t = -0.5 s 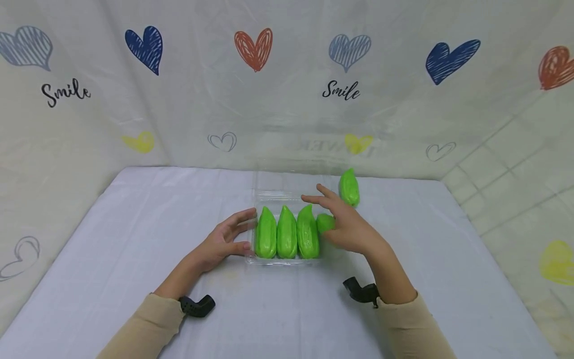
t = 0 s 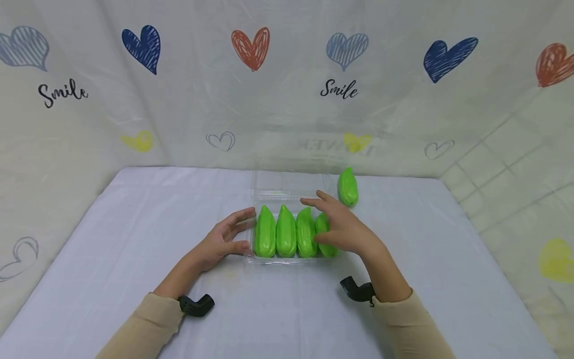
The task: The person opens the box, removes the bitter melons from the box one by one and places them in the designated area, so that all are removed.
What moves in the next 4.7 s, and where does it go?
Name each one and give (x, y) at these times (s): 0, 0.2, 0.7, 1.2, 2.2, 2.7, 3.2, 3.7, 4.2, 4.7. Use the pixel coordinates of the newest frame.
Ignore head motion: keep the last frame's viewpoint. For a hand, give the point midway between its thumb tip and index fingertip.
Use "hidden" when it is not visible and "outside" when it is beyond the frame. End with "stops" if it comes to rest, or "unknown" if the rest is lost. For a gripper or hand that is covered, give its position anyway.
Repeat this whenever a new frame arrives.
green bitter melon: (326, 235) (322, 234) (321, 228) (310, 219) (302, 217) (304, 217) (308, 214) (310, 208) (314, 203) (317, 202)
right hand: (322, 222) (318, 232) (321, 216) (312, 215) (308, 226) (311, 223) (314, 223) (316, 216) (322, 207) (325, 205)

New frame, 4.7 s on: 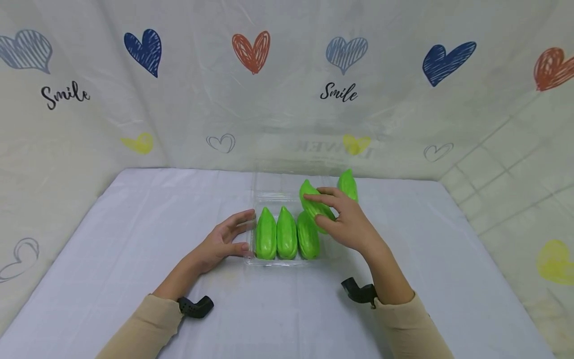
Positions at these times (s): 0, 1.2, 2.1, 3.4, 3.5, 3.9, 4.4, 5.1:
green bitter melon: (317, 204) (324, 201) (332, 198) (341, 195) (343, 195) (346, 193) (348, 192) (351, 192)
right hand: (324, 207) (333, 202) (341, 198) (351, 192) (351, 191) (356, 191) stops

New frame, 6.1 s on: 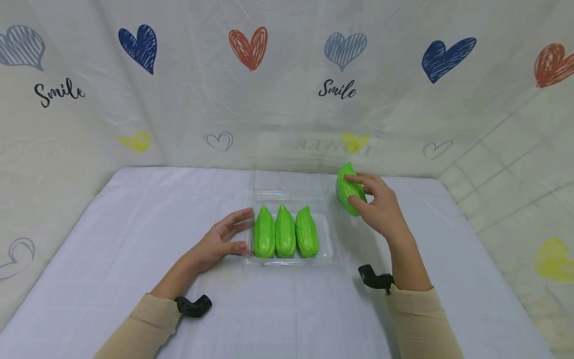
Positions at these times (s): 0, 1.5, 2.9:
right hand: (361, 186) (364, 185) (372, 183)

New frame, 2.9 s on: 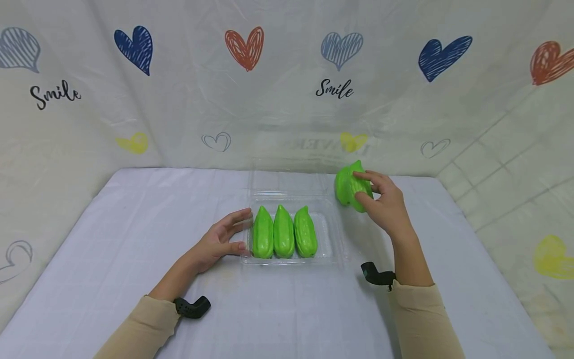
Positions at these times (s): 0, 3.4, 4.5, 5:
right hand: (370, 183) (384, 177) (321, 206) (312, 218)

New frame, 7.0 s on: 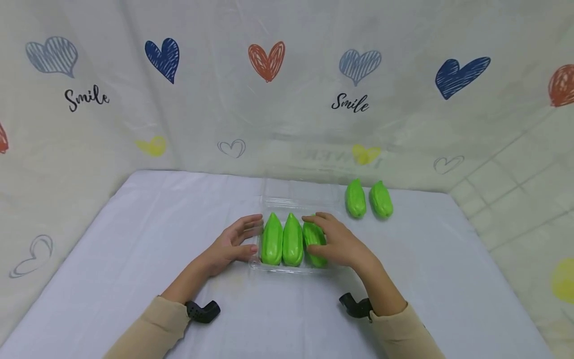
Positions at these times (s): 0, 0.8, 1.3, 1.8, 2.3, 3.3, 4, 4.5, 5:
green bitter melon: (315, 243) (318, 236) (318, 230) (324, 228) (325, 227) (326, 226) (326, 224) (329, 221) (334, 219)
right hand: (318, 236) (321, 230) (323, 225) (328, 223) (329, 223) (330, 222) (331, 219) (334, 217) (338, 214)

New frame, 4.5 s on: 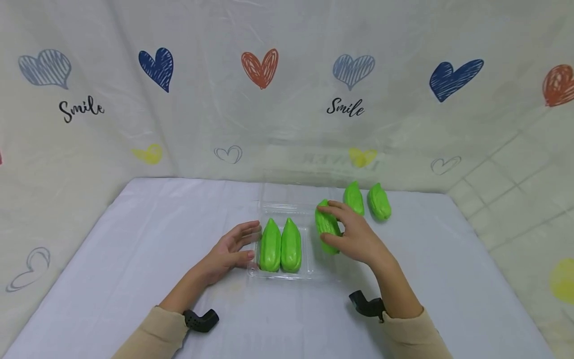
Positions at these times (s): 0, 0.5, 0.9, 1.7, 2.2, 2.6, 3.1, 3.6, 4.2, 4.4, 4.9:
green bitter melon: (327, 227) (332, 224) (334, 222) (344, 218) (350, 216) (352, 215) (357, 214) (360, 212) (370, 207) (374, 203) (380, 204)
right hand: (332, 223) (336, 220) (340, 218) (351, 212) (356, 210) (359, 209) (365, 206) (370, 205) (379, 199) (382, 196) (388, 195)

